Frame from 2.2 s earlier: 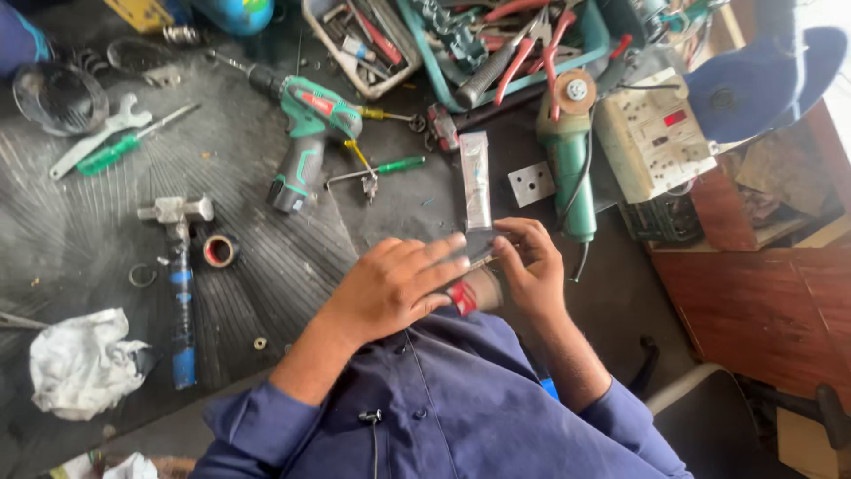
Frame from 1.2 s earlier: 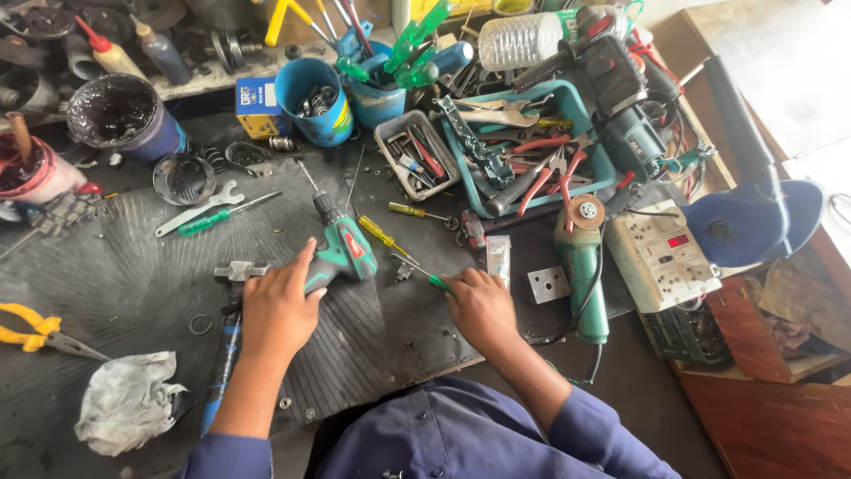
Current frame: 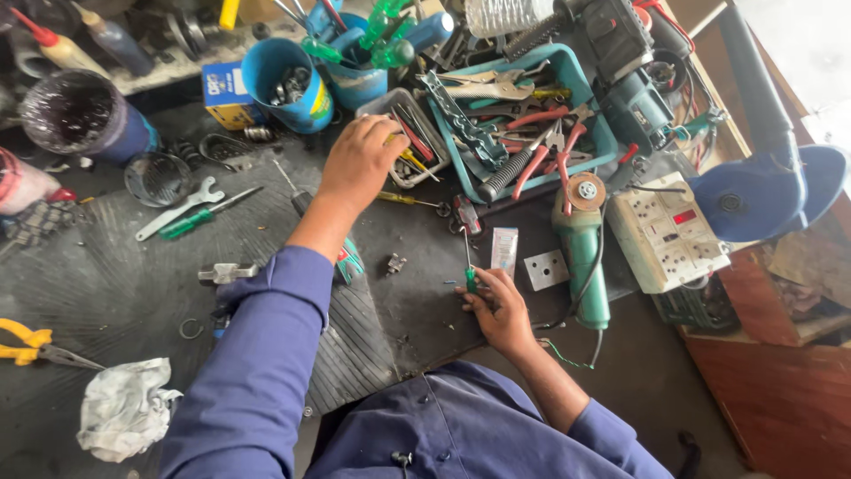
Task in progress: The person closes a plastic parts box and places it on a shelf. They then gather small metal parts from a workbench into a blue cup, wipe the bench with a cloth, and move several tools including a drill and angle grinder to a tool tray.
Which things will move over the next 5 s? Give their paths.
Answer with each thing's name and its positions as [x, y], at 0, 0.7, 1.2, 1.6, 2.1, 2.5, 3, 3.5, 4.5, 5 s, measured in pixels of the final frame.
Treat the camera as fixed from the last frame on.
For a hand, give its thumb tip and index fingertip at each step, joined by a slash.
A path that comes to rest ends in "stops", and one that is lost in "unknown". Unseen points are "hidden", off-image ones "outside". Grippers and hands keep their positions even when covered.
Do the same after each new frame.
short green-handled screwdriver: [469, 269] [470, 269] [469, 268] [419, 167] [352, 49] hidden hidden hidden hidden hidden
small yellow tester screwdriver: [407, 156] [383, 142] [383, 142] [383, 142] hidden hidden hidden hidden hidden hidden
flat silver spanner: [181, 209] [181, 209] [181, 209] [181, 209] [181, 209] [181, 209] [181, 209] [181, 209] [185, 204] [422, 180]
crumpled white cloth: [126, 408] [126, 408] [126, 408] [126, 408] [126, 408] [126, 408] [109, 406] [119, 404] stops
left hand: [391, 153]/[403, 141] [393, 188]/[406, 179] [414, 197]/[409, 160] [383, 233]/[382, 207] [195, 435]/[208, 418] outside [111, 451]/[101, 429] [194, 345]/[177, 336] [147, 219]/[151, 213] [382, 197]/[397, 187]
right hand: [470, 296]/[469, 270] [471, 299]/[473, 274] [469, 298]/[472, 272] [427, 186]/[432, 163] [352, 75]/[371, 51] [363, 98]/[372, 79] [180, 414]/[171, 394] [197, 438]/[193, 417] [335, 406]/[336, 385] [440, 349]/[441, 330]

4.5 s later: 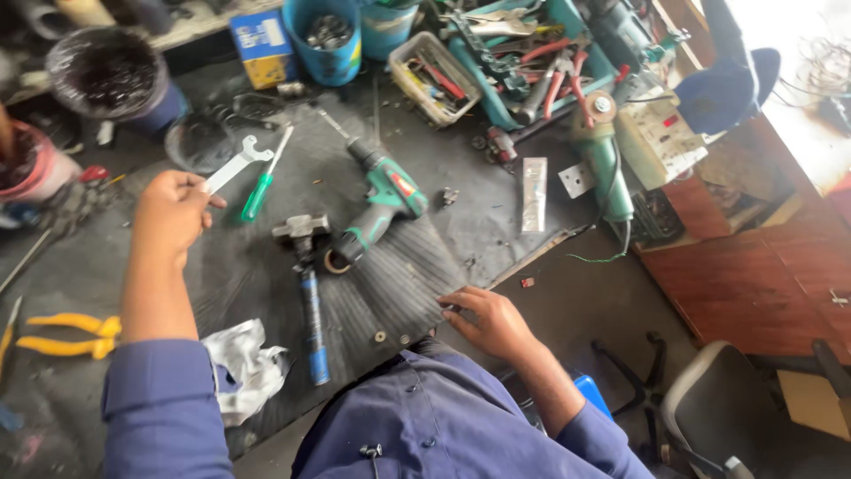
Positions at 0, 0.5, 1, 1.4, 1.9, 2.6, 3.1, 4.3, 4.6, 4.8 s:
green-handled flat screwdriver: [266, 178] [266, 178] [266, 178] [266, 178] [266, 178] [266, 178] [291, 152] hidden hidden hidden
flat silver spanner: [231, 168] [467, 112] [529, 74] stops
yellow-handled long-nose pliers: [101, 337] [101, 337] [101, 337] [101, 337] [101, 337] [101, 337] [101, 337] [107, 336] [100, 300] [177, 293]
dark teal tool housing piece: [492, 60] [492, 60] [492, 60] [473, 75] [513, 51] [513, 51] [513, 51] hidden hidden hidden
left hand: [208, 183]/[209, 177] [452, 124]/[462, 113] [489, 47]/[505, 28] [460, 51]/[455, 41] [517, 102]/[510, 73] [334, 327]/[300, 299] [291, 360]/[273, 331] [149, 347]/[87, 362] [128, 327]/[62, 307] [73, 357]/[53, 331]
right hand: [446, 317]/[440, 301] [524, 250]/[519, 235] [551, 239]/[545, 227] [554, 232]/[548, 221] [532, 231]/[526, 218] [311, 193]/[286, 176] [307, 160]/[283, 151] [370, 119]/[396, 82] [315, 331]/[293, 314] [310, 344]/[288, 324]

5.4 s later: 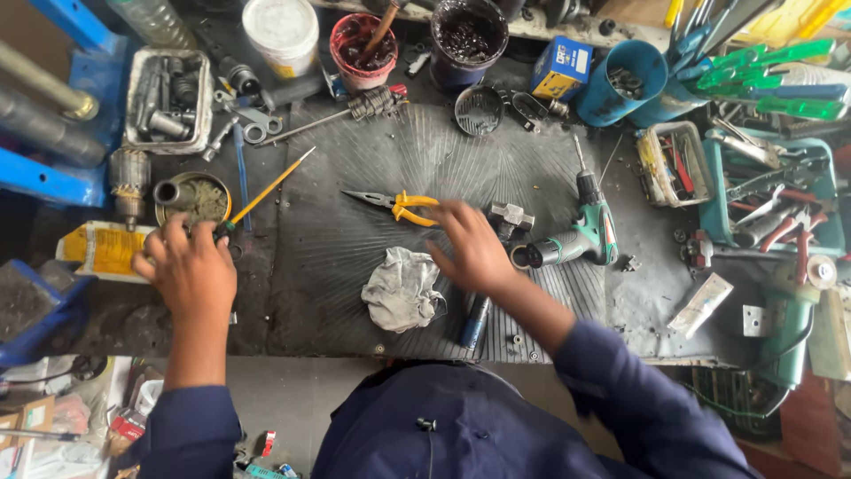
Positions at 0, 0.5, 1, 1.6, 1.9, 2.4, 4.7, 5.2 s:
long screwdriver with yellow shaft and green handle: [259, 197] [264, 202] [286, 205] [566, 280] [633, 280] [649, 299] hidden hidden
long screwdriver with dark greasy handle: [346, 112] [349, 114] [439, 173] [622, 288] [643, 290] [670, 289] hidden hidden
left hand: [223, 242]/[211, 233] [242, 240]/[232, 228] [285, 247]/[275, 225] [586, 314]/[585, 311] [658, 328]/[638, 292] [681, 297]/[685, 268] unknown
right hand: [431, 247]/[429, 212] [380, 112]/[391, 79] [474, 205]/[489, 183] [637, 311]/[627, 293] [653, 316]/[657, 292] [696, 328]/[682, 298] unknown

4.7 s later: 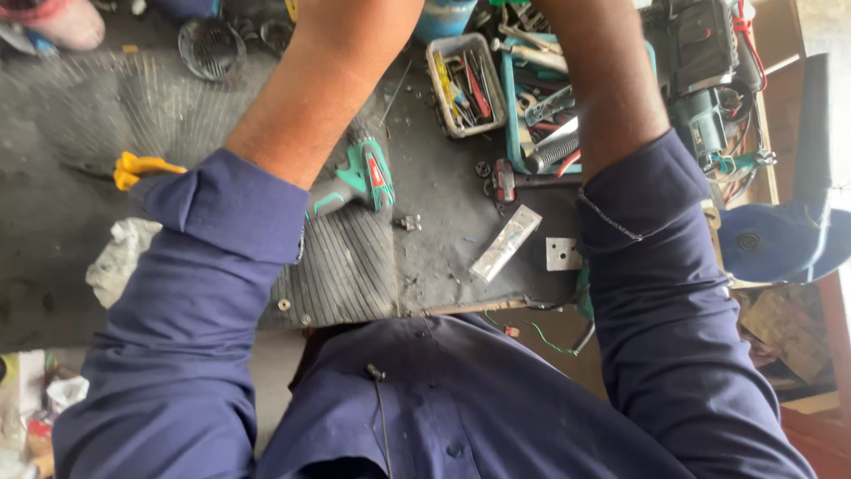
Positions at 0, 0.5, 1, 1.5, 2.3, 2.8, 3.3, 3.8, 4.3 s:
green cordless drill: [362, 176] [362, 176] [362, 176] [351, 174] [434, 260] [436, 269] stops
green angle grinder with cord: [584, 286] [584, 286] [584, 286] [584, 286] [584, 286] [584, 286] [609, 235] [625, 246] [660, 328]
hammer with blue taped handle: [240, 226] [240, 226] [240, 226] [240, 226] [248, 220] [249, 229] [490, 196] [548, 206] [538, 217]

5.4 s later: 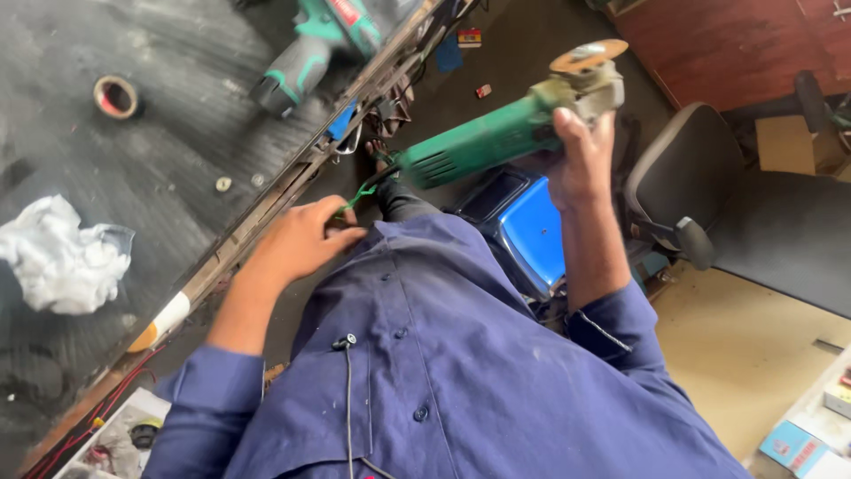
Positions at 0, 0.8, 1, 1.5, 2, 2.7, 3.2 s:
green angle grinder with cord: [512, 129] [541, 233] [578, 218] [654, 167] [636, 169] [708, 86] [725, 74]
left hand: [360, 227]/[347, 207] [449, 276]/[451, 234] [473, 212]/[486, 175] [650, 188]/[660, 173] [691, 171]/[699, 159] [595, 205]/[598, 205] [582, 179]/[584, 171]
right hand: [549, 122]/[561, 76] [592, 235]/[612, 139] [621, 215]/[652, 122] [630, 206]/[713, 85] [627, 181]/[691, 67] [697, 105]/[842, 48] [712, 102]/outside

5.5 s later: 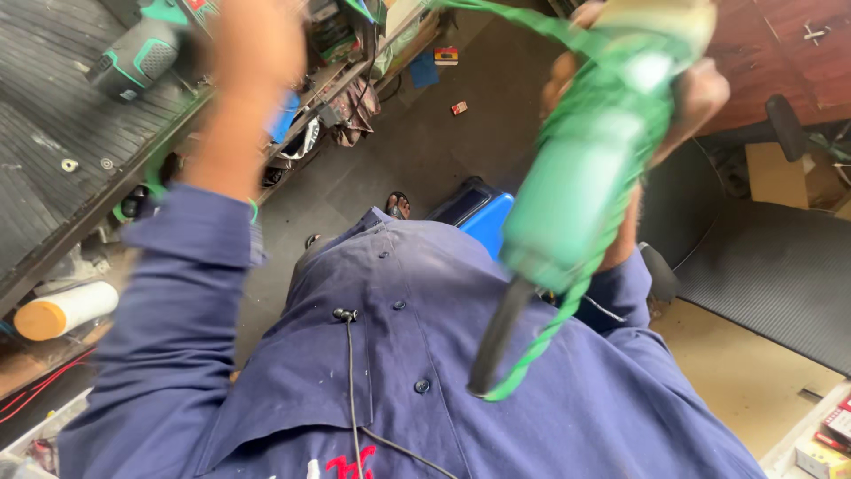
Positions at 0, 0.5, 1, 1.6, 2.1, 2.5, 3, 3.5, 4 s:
green angle grinder with cord: [605, 133] [547, 90] [550, 65] outside outside outside outside outside outside
left hand: [337, 19]/[330, 40] [353, 23]/[371, 32] [448, 54]/[461, 51] outside outside outside outside outside outside
right hand: [660, 55]/[687, 17] [617, 45]/outside [593, 25]/outside outside outside outside outside outside outside

